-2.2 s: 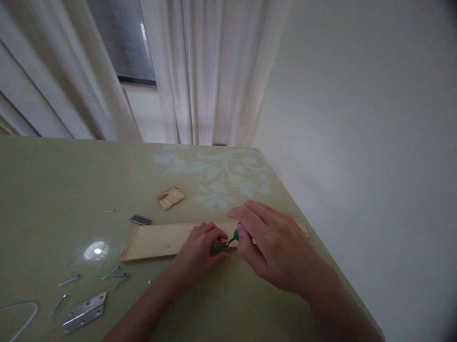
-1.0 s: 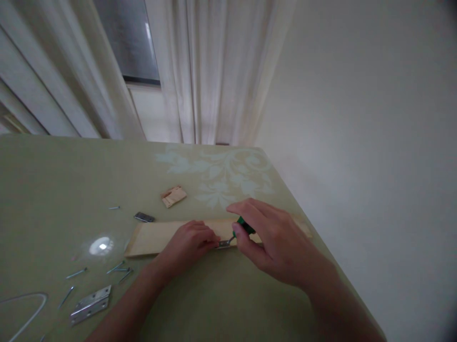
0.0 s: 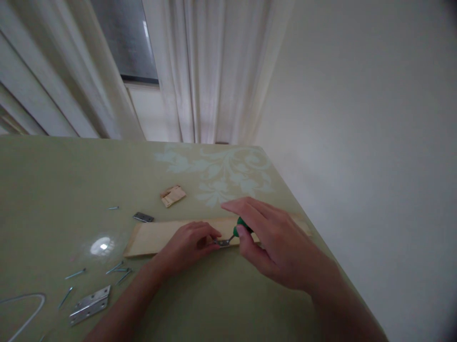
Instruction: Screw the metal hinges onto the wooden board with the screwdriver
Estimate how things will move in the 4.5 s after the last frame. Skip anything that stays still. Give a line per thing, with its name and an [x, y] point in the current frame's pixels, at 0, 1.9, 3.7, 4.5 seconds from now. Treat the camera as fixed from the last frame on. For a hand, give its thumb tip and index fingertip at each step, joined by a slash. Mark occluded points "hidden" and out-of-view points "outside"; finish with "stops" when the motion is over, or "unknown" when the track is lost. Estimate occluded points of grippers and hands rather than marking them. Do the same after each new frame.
green-handled screwdriver: [241, 227] [240, 228] [237, 241] [242, 229]
left hand: [216, 243]/[218, 241] [226, 238]/[227, 244] unknown
right hand: [239, 227]/[222, 215] [224, 231]/[221, 216] [227, 243]/[222, 234] [236, 233]/[226, 220]

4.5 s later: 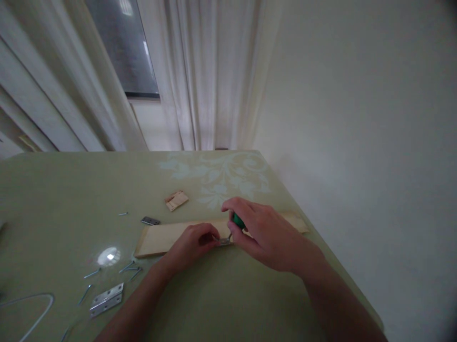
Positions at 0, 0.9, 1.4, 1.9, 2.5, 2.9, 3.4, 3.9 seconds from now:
green-handled screwdriver: [236, 221] [236, 218] [237, 226] [236, 225] [253, 195] [242, 206] [237, 205] [237, 205]
small metal hinge: [224, 241] [224, 241] [220, 241] [222, 241] [223, 242] [224, 242] [224, 242] [233, 250]
left hand: [217, 241]/[218, 242] [216, 240]/[218, 247] [222, 241]/[225, 236] [225, 238]/[229, 241] [228, 239]/[230, 237] [228, 231]/[227, 237] [142, 235]/[143, 235] [106, 252]/[112, 254]
right hand: [231, 225]/[223, 215] [238, 222]/[230, 215] [229, 228]/[226, 217] [228, 226]/[228, 224] [261, 190]/[256, 190] [250, 210]/[246, 204] [230, 232]/[228, 223] [235, 256]/[230, 253]

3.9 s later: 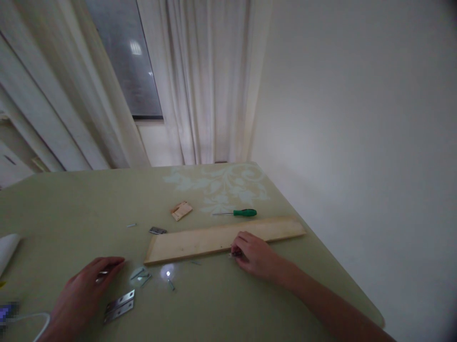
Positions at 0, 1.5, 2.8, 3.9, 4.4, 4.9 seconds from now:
long wooden board: [227, 238] [227, 230] [243, 232] stops
small metal hinge: [236, 254] [236, 269] [236, 269] [258, 267] [304, 257] [305, 257]
large silver hinge: [119, 307] hidden [122, 301] [125, 308] [139, 281] [225, 242]
left hand: [120, 260]/[124, 264] [177, 253]/[185, 213] [139, 289]/[141, 274] [125, 304]/[128, 302] [138, 288]/[135, 289] [222, 248]/[222, 244]
right hand: [239, 260]/[234, 257] [279, 237]/[279, 199] [268, 237]/[264, 217] [265, 267]/[259, 268] [306, 257]/[300, 252] [224, 247]/[224, 247]

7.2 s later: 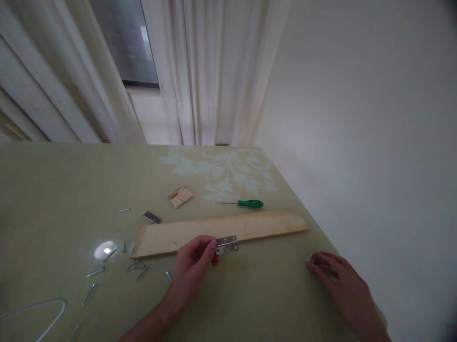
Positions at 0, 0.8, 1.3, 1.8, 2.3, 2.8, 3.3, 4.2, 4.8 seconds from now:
small metal hinge: [312, 259] [233, 248] [224, 249] [231, 240] [234, 238] [237, 241] [247, 241] [291, 255] [291, 255]
large silver hinge: [226, 245] [222, 246] [222, 242] [219, 239] [90, 225] [80, 227] [69, 231] [226, 242] [227, 242]
left hand: [219, 241]/[219, 248] [218, 242]/[219, 246] [220, 243]/[221, 248] [213, 235]/[209, 241] [82, 224]/[82, 226] unknown
right hand: [312, 260]/[313, 256] [232, 242]/[247, 241] [226, 240]/[234, 239] [232, 236]/[236, 237] [237, 235]/[238, 233] [239, 234]/[241, 231] [249, 233]/[249, 228] [231, 235]/[234, 238] [233, 235]/[231, 239]

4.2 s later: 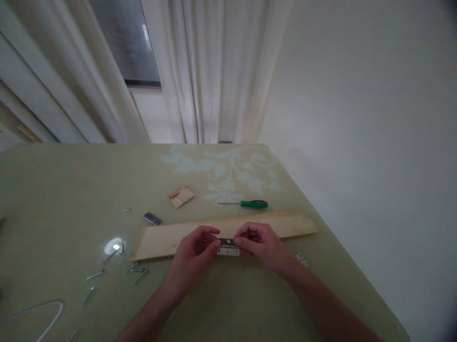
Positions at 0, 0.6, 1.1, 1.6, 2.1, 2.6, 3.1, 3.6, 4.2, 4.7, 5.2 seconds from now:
small silver screw: [225, 253] [225, 253] [225, 253] [225, 253] [225, 253] [225, 253] [225, 253] [233, 253] [221, 268] stops
left hand: [222, 241]/[221, 235] [221, 250]/[223, 244] [220, 247]/[222, 244] [220, 247]/[222, 244] [218, 247]/[221, 243] [215, 249]/[218, 248] [216, 258]/[221, 257] [230, 255]/[226, 258] [214, 271]/[212, 276] [223, 247]/[223, 244] [221, 247]/[222, 245]
right hand: [233, 239]/[236, 242] [235, 238]/[234, 242] [231, 246]/[230, 243] [235, 248]/[230, 241] [236, 248]/[232, 244] [236, 248]/[231, 242] [236, 246]/[232, 241] [239, 245]/[235, 240] [237, 246]/[233, 240] stops

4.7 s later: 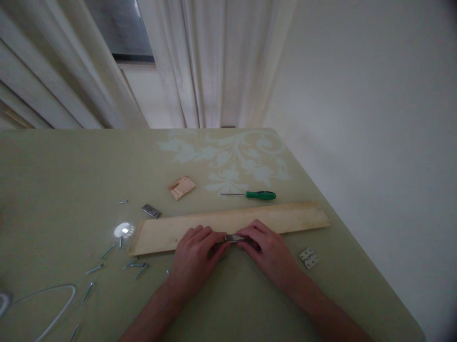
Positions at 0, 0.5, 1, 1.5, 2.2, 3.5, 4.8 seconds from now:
green-handled screwdriver: [252, 195] [252, 195] [252, 195] [252, 195] [252, 195] [253, 191] [234, 204]
small silver screw: [224, 265] [224, 265] [229, 250] [233, 235] hidden [226, 237] [226, 236]
right hand: [240, 241]/[235, 237] [238, 241]/[233, 237] [225, 261]/[225, 262] [237, 236]/[232, 236] [230, 244]/[223, 240] [260, 195]/[256, 191] [228, 207]/[234, 185]

